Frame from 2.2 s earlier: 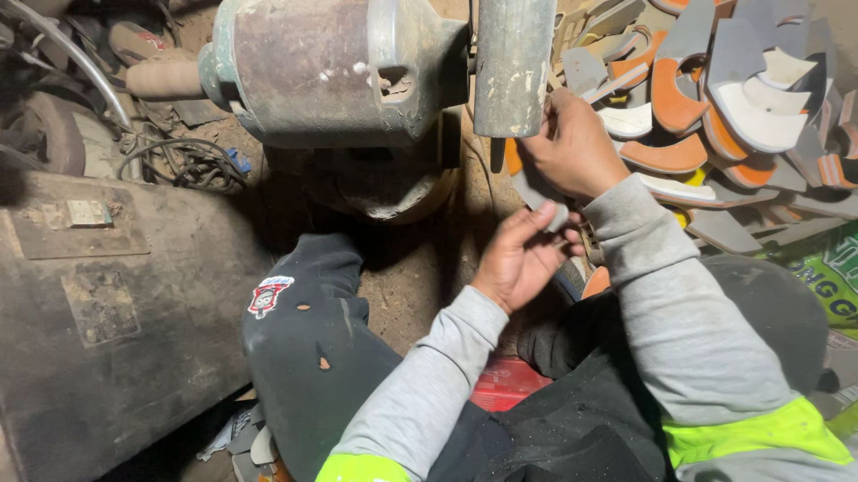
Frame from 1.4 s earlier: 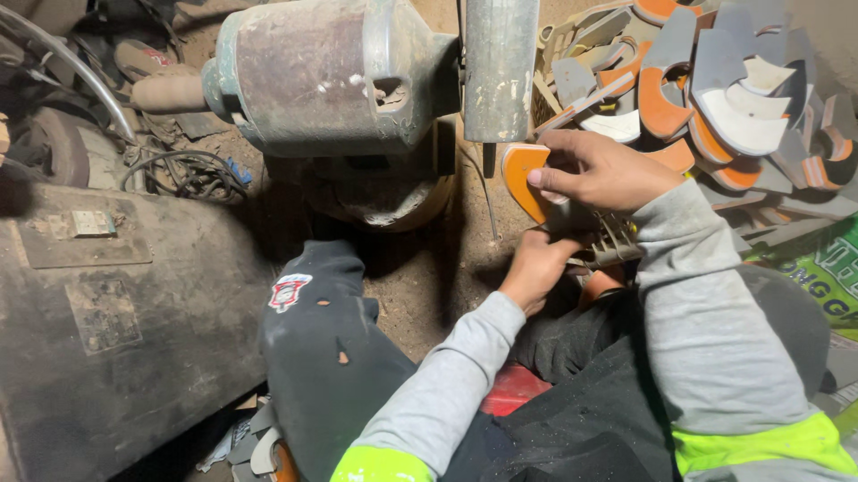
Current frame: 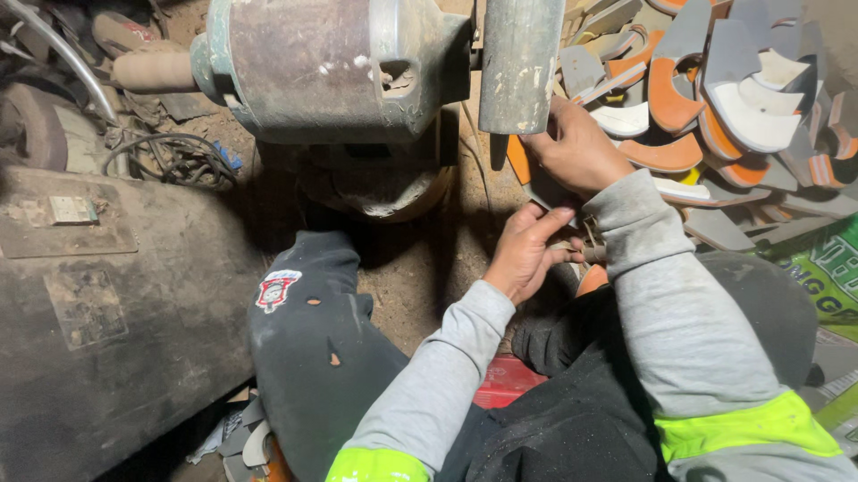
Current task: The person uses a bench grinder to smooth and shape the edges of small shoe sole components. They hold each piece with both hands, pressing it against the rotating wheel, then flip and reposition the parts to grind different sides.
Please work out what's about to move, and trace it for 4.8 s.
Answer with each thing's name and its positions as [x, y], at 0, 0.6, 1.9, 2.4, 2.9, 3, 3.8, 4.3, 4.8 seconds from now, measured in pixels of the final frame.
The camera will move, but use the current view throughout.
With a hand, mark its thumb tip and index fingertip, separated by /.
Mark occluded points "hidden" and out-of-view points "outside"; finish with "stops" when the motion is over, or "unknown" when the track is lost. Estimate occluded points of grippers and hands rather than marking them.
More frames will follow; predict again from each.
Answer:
curved orange and gray sole piece: [530, 179] [516, 148] [533, 176] [528, 179] [517, 165] [516, 162] [514, 157] [539, 185] [551, 209]
left hand: [565, 211]/[570, 209] [535, 170]/[530, 174] [566, 209]/[580, 213] [568, 208]/[582, 215] [539, 196]/[556, 207] [535, 193]/[551, 204] [532, 186]/[548, 201] [602, 208]/[616, 219] [572, 240]/[575, 234]
right hand: [520, 128]/[523, 114] [508, 72]/[514, 75] [537, 129]/[547, 129] [522, 131]/[535, 115] [517, 113]/[534, 98] [517, 110]/[539, 99] [525, 98]/[534, 93] [525, 147]/[527, 119] [583, 182]/[573, 164]

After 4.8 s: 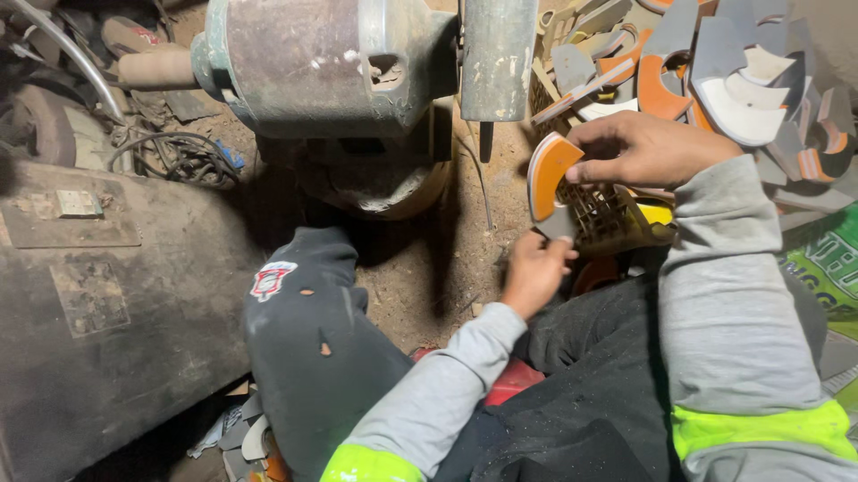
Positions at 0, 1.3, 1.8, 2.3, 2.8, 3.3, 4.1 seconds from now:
curved orange and gray sole piece: [544, 205] [524, 164] [501, 162] [499, 166] [488, 179] [474, 199] [498, 163]
left hand: [566, 236]/[569, 230] [517, 205]/[508, 182] [499, 190]/[494, 188] [495, 188]/[485, 185] [462, 205]/[462, 201] [440, 221]/[441, 226] [497, 196]/[484, 191]
right hand: [573, 177]/[565, 160] [529, 153]/[540, 115] [522, 137]/[541, 90] [515, 138]/[536, 96] [505, 158]/[524, 127] [498, 190]/[517, 166] [517, 132]/[535, 82]

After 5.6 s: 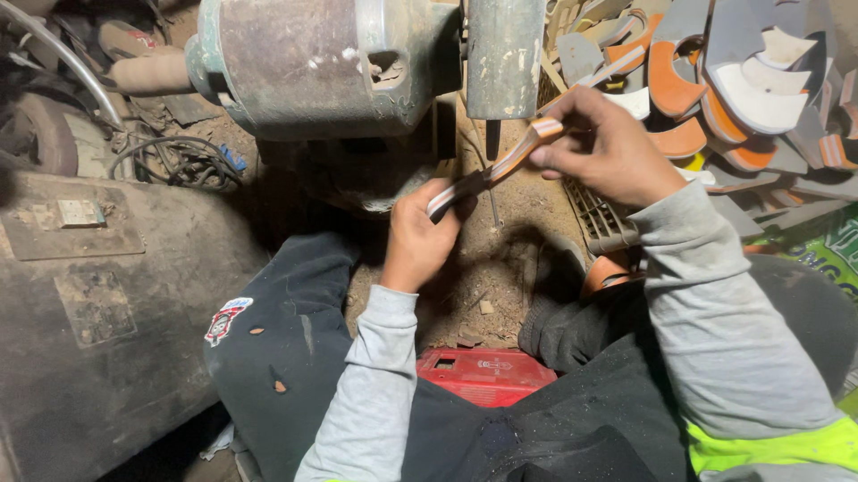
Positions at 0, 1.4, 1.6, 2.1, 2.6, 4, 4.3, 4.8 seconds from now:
curved orange and gray sole piece: [488, 175] [460, 187] [481, 179] [479, 183] [474, 202] [505, 176] [507, 172] [494, 178]
left hand: [454, 204]/[460, 191] [437, 205]/[438, 185] [452, 198]/[456, 182] [450, 191]/[455, 193] [442, 208]/[445, 207] [467, 187]/[484, 178] [468, 182]/[485, 179] [454, 186]/[466, 170]
right hand: [540, 156]/[550, 127] [516, 189]/[517, 176] [537, 161]/[545, 141] [525, 146]/[531, 124] [533, 189]/[541, 176] [546, 115]/[556, 130] [547, 108]/[556, 122] [531, 115]/[536, 129]

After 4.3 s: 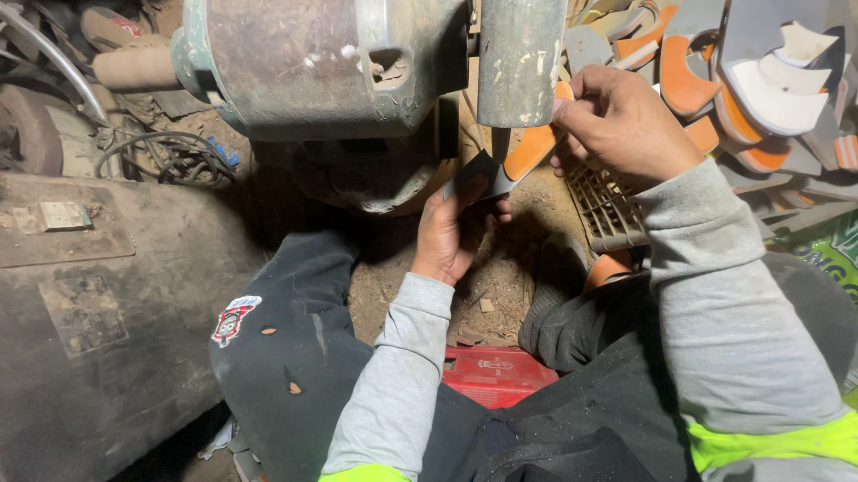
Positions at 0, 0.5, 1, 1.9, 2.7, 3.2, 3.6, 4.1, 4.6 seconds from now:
curved orange and gray sole piece: [511, 171] [497, 178] [457, 203] [506, 172] [467, 194] [492, 181] [509, 170] [496, 174] [463, 197]
left hand: [470, 182]/[487, 178] [456, 185]/[467, 169] [422, 183]/[432, 180] [471, 185]/[495, 176] [429, 189]/[439, 184] [460, 192]/[465, 174] [478, 186]/[498, 176] [463, 187]/[481, 178] [427, 188]/[432, 182]
right hand: [554, 106]/[563, 120] [537, 114]/[542, 127] [510, 192]/[519, 198] [555, 101]/[561, 111] [513, 182]/[528, 186] [551, 154]/[553, 145] [558, 105]/[569, 107] [536, 124]/[546, 122] [508, 191]/[526, 191]

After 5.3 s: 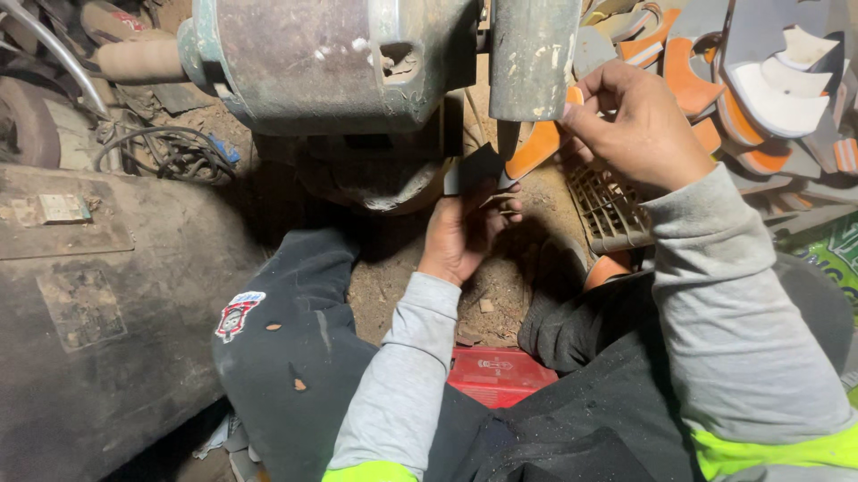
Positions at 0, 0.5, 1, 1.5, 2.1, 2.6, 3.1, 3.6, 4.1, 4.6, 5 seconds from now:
curved orange and gray sole piece: [511, 170] [504, 171] [476, 192] [482, 183] [509, 168] [479, 183] [474, 187] [509, 162] [474, 181] [452, 229] [442, 227]
left hand: [475, 185]/[498, 174] [473, 184]/[490, 172] [445, 198]/[456, 195] [456, 199]/[458, 176] [476, 183]/[497, 171] [449, 192]/[456, 189] [452, 211]/[455, 186] [484, 175]/[494, 169] [446, 184]/[443, 194] [430, 251]/[429, 207] [475, 245]/[427, 182]
right hand: [560, 111]/[575, 109] [557, 111]/[569, 114] [525, 162]/[543, 160] [541, 184]/[548, 168] [564, 107]/[579, 100] [529, 152]/[541, 145] [533, 203]/[537, 182] [565, 117]/[577, 101] [527, 163]/[539, 153] [517, 252]/[517, 228] [504, 279]/[517, 244]

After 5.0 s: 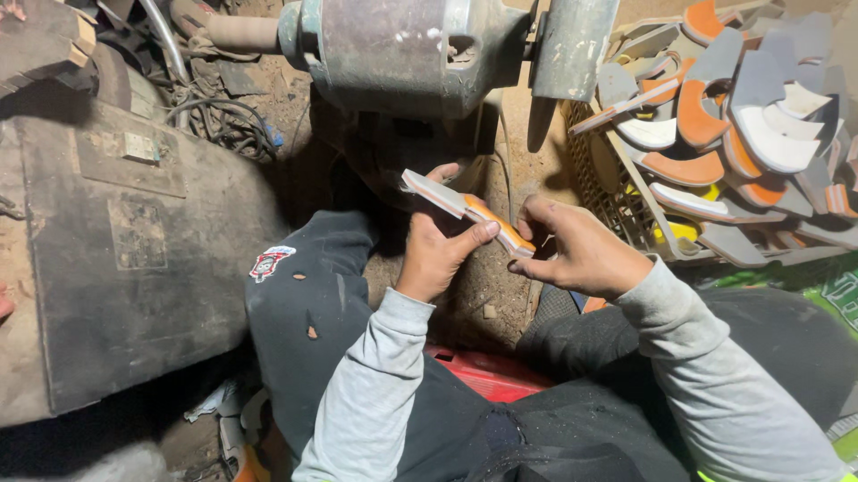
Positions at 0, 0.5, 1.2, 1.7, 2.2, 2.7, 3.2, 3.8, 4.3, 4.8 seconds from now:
curved orange and gray sole piece: [468, 210] [513, 205] [535, 169] [488, 192] [511, 192] [504, 190] [501, 189] [495, 196] [491, 199] [500, 237]
left hand: [496, 227]/[460, 170] [481, 207]/[482, 188] [498, 177]/[512, 169] [455, 183]/[455, 184] [486, 194]/[493, 178] [478, 188]/[490, 186] [478, 182]/[485, 183] [469, 188]/[477, 185] [480, 192]/[484, 175] [485, 224]/[494, 225]
right hand: [516, 266]/[533, 236] [571, 199]/[579, 190] [586, 127]/[597, 125] [540, 195]/[550, 188] [564, 158]/[568, 161] [553, 162]/[563, 163] [555, 174]/[565, 172] [543, 184]/[556, 183] [540, 235]/[550, 224] [525, 269]/[532, 226]

